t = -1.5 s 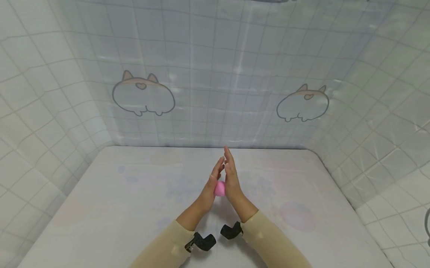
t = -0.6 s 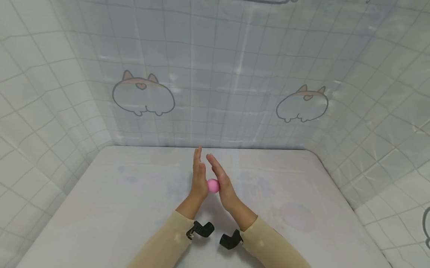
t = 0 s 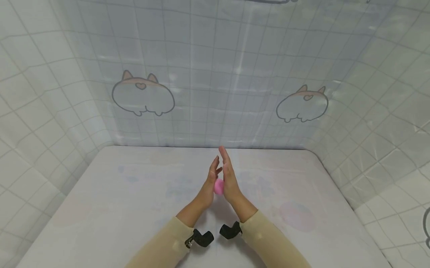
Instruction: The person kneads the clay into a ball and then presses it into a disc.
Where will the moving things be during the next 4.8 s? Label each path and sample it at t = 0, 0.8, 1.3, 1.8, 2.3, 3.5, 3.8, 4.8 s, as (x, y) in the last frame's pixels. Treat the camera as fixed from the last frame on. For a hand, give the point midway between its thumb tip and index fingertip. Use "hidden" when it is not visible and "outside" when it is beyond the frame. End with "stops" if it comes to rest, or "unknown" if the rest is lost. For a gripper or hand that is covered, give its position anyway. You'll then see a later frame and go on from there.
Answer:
left hand: (209, 163) (201, 158) (211, 169) (205, 162) (199, 156) (200, 159) (198, 156) (213, 167)
right hand: (217, 155) (211, 166) (224, 156) (212, 159) (210, 162) (209, 161) (207, 166) (216, 157)

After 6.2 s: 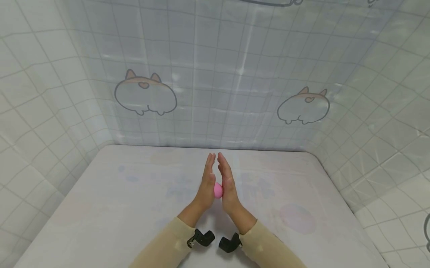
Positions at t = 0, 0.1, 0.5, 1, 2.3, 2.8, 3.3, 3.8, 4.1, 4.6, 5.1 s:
left hand: (207, 163) (209, 165) (215, 171) (204, 165) (208, 167) (200, 160) (208, 165) (209, 164) (203, 160) (200, 159) (209, 163)
right hand: (219, 167) (222, 165) (225, 158) (214, 162) (219, 160) (211, 167) (218, 164) (219, 161) (214, 166) (215, 166) (217, 161)

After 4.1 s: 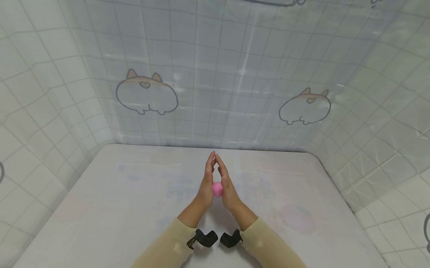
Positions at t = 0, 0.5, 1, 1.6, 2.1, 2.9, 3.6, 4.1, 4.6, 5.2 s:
right hand: (215, 166) (216, 167) (218, 161) (212, 171) (223, 164) (218, 165) (228, 158) (220, 159) (210, 170) (220, 164)

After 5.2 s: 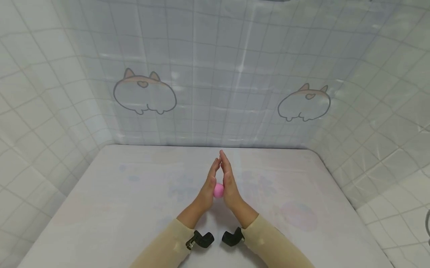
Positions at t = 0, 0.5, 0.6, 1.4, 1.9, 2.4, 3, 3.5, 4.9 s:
left hand: (210, 167) (205, 165) (205, 163) (209, 166) (207, 165) (195, 158) (209, 165) (207, 164) (206, 163)
right hand: (219, 162) (216, 161) (214, 162) (221, 161) (217, 159) (205, 169) (215, 164) (215, 162) (219, 159)

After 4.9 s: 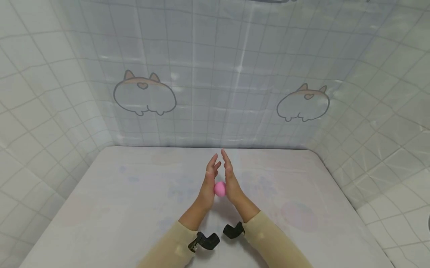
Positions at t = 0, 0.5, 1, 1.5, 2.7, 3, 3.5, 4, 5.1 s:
left hand: (206, 163) (200, 158) (201, 158) (208, 164) (212, 169) (214, 171) (207, 161) (208, 161) (197, 156)
right hand: (219, 158) (210, 167) (217, 162) (217, 160) (222, 162) (225, 156) (213, 161) (218, 160) (207, 163)

